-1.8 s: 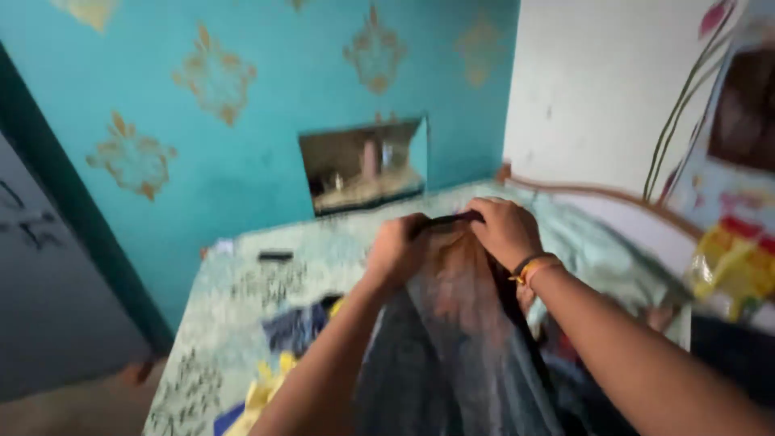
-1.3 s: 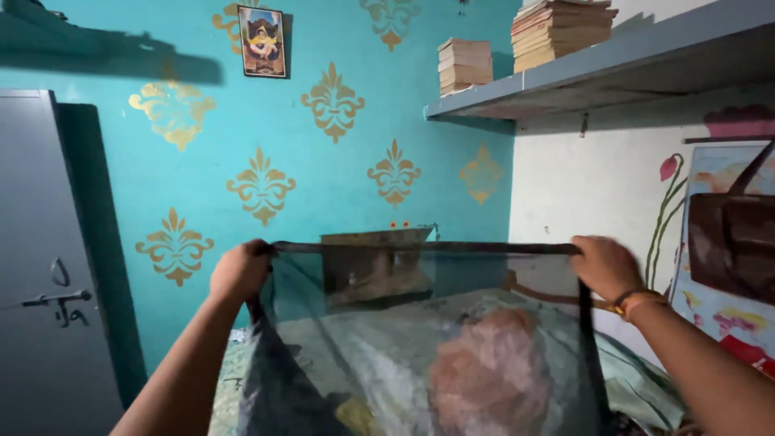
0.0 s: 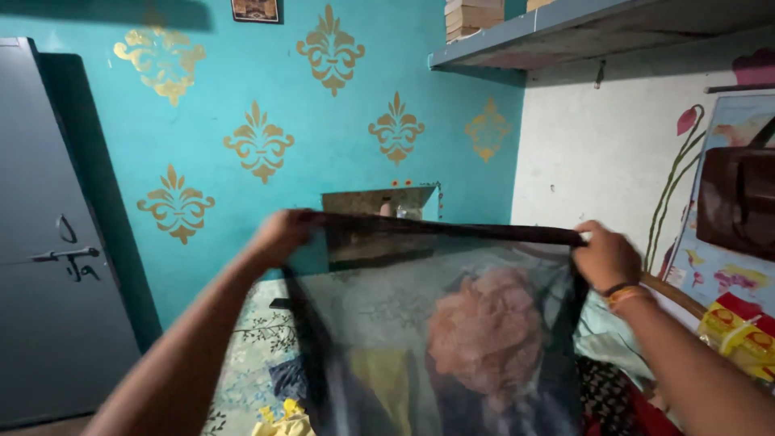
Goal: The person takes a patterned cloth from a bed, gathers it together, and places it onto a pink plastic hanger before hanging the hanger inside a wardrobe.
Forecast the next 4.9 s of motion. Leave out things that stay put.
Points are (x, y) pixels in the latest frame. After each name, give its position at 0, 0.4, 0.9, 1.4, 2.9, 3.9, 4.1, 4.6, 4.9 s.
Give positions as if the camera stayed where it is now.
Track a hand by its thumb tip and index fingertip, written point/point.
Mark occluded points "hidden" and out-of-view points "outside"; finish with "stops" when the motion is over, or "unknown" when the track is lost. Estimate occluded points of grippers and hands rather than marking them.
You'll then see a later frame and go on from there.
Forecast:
blue-grey patterned sheer cloth with dark border: (434, 339) (404, 364) (464, 411) (451, 420) (415, 415) (447, 377) (427, 351) (421, 357) (408, 411)
left hand: (314, 231)/(323, 219) (197, 256)/(186, 259) (458, 341)/(463, 339) (465, 312)/(461, 310) (331, 266)/(323, 266) (393, 254)/(390, 243) (289, 239)/(291, 227) (284, 193)/(277, 181) (436, 265)/(429, 260)
right hand: (582, 251)/(578, 233) (553, 264)/(556, 264) (463, 298)/(467, 302) (484, 291)/(479, 287) (505, 263)/(497, 260) (493, 296)/(493, 289) (567, 267)/(572, 274) (660, 311)/(656, 302) (464, 321)/(459, 302)

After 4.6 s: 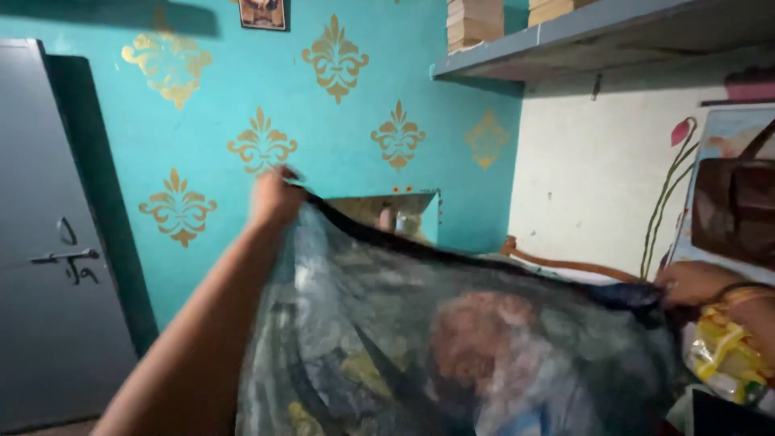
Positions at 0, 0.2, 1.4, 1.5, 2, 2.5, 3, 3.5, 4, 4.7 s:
blue-grey patterned sheer cloth with dark border: (436, 351) (426, 401) outside outside outside outside outside outside outside outside
left hand: (303, 191)/(295, 179) (451, 261)/(444, 257) (375, 289)/(367, 286) (341, 277)/(333, 274) (309, 312)/(292, 279) (427, 374)/(430, 377) (406, 374)/(411, 389) (275, 348)/(278, 354) (404, 398)/(410, 387) (436, 392)/(436, 387)
right hand: (665, 307)/(660, 300) (481, 314)/(475, 297) (471, 359)/(474, 343) (482, 360)/(487, 341) (471, 346)/(476, 355) (445, 371)/(440, 365) (443, 386)/(436, 379) (493, 378)/(503, 385) (431, 380)/(440, 372) (441, 391)/(433, 374)

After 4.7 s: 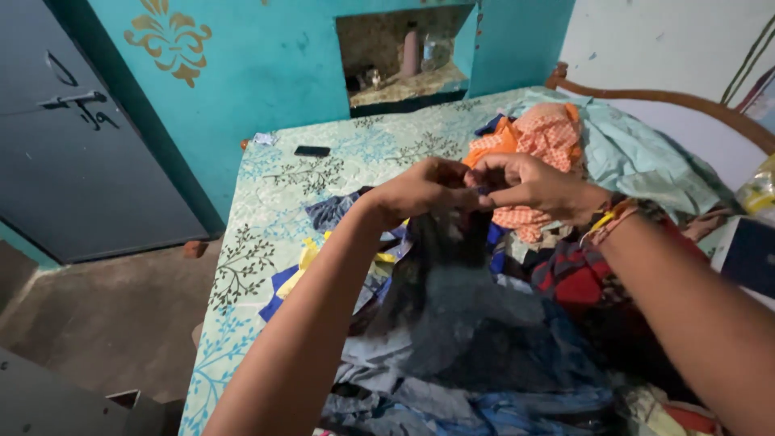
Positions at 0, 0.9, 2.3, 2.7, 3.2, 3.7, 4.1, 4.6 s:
blue-grey patterned sheer cloth with dark border: (454, 333) (447, 274) (454, 259) (457, 259) (475, 287) (499, 307) (574, 258) (619, 191)
left hand: (481, 202)/(480, 199) (433, 185)/(424, 184) (443, 156)/(437, 157) (348, 157)/(341, 158) (449, 206)/(456, 187) (509, 196)/(512, 202) (539, 143)/(535, 151) (516, 112)/(504, 118)
right hand: (485, 204)/(475, 188) (507, 214)/(510, 198) (486, 166)/(491, 173) (570, 185)/(568, 179) (505, 191)/(505, 185) (546, 216)/(557, 198) (644, 169)/(611, 159) (746, 83)/(728, 92)

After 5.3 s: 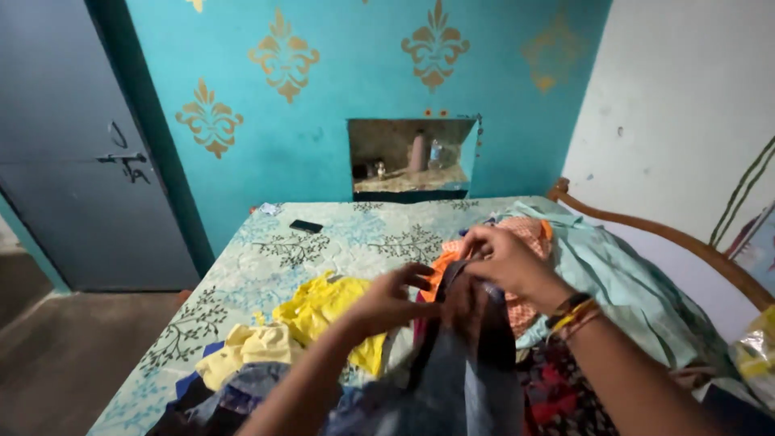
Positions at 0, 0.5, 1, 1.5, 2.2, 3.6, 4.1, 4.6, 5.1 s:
blue-grey patterned sheer cloth with dark border: (460, 375) (453, 363) (424, 412) outside outside (410, 336) (418, 400) outside outside
left hand: (430, 306)/(426, 278) (430, 241)/(424, 247) (362, 269)/(361, 267) (386, 308)/(375, 290) (419, 335)/(418, 331) (200, 199)/(189, 197) (238, 294)/(224, 292) (329, 300)/(318, 304) (386, 331)/(387, 343)
right hand: (464, 268)/(465, 258) (494, 251)/(489, 243) (461, 278)/(464, 275) (439, 300)/(452, 303) (433, 335)/(430, 330) (609, 263)/(602, 254) (642, 307)/(627, 299) (474, 263)/(462, 263) (414, 308)/(415, 316)

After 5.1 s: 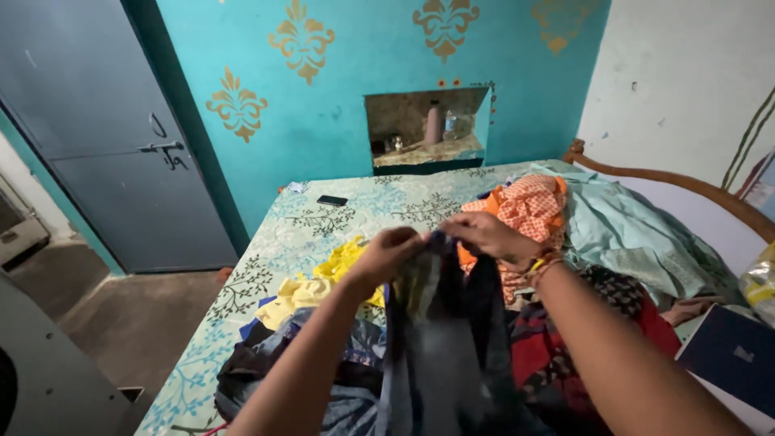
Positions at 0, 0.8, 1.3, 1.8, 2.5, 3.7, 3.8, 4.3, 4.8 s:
blue-grey patterned sheer cloth with dark border: (436, 363) (478, 335) (442, 342) (471, 333) (453, 352) (477, 317) (480, 318) (445, 356) (430, 339)
left hand: (427, 239)/(427, 253) (396, 261)/(392, 270) (441, 245)/(439, 249) (427, 282)/(426, 294) (373, 253)/(374, 258) (380, 248)/(373, 255) (367, 248)/(361, 255) (421, 236)/(417, 249) (419, 255)/(419, 249)
right hand: (446, 227)/(446, 237) (613, 179)/(611, 195) (453, 247)/(444, 250) (548, 167)/(549, 180) (556, 207)/(557, 201) (620, 168)/(620, 183) (642, 179)/(643, 192) (501, 238)/(497, 230) (450, 235)/(441, 250)

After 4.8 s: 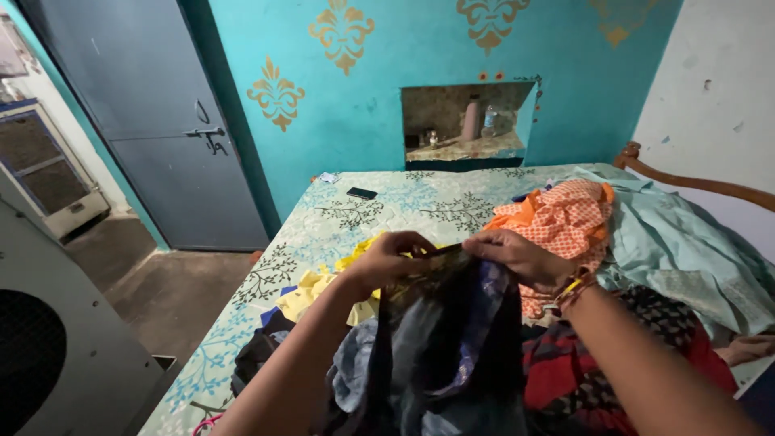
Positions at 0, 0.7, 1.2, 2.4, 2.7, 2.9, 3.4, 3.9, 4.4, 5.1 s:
blue-grey patterned sheer cloth with dark border: (436, 357) (458, 349) (476, 339) (433, 389) (438, 408) (445, 405) (464, 391) (471, 381) (459, 381) (434, 382)
left hand: (432, 265)/(434, 257) (390, 267)/(392, 274) (374, 284)/(360, 284) (418, 268)/(418, 264) (434, 348)/(431, 340) (446, 357)/(442, 343) (436, 363)/(426, 355) (366, 327)/(360, 322) (371, 258)/(371, 261) (415, 293)/(414, 281)
right hand: (468, 246)/(458, 260) (532, 206)/(527, 220) (627, 188)/(644, 209) (422, 278)/(420, 272) (433, 273)/(434, 272) (438, 270)/(439, 270) (495, 219)/(493, 220) (625, 224)/(629, 230) (538, 246)/(539, 252) (460, 274)/(464, 281)

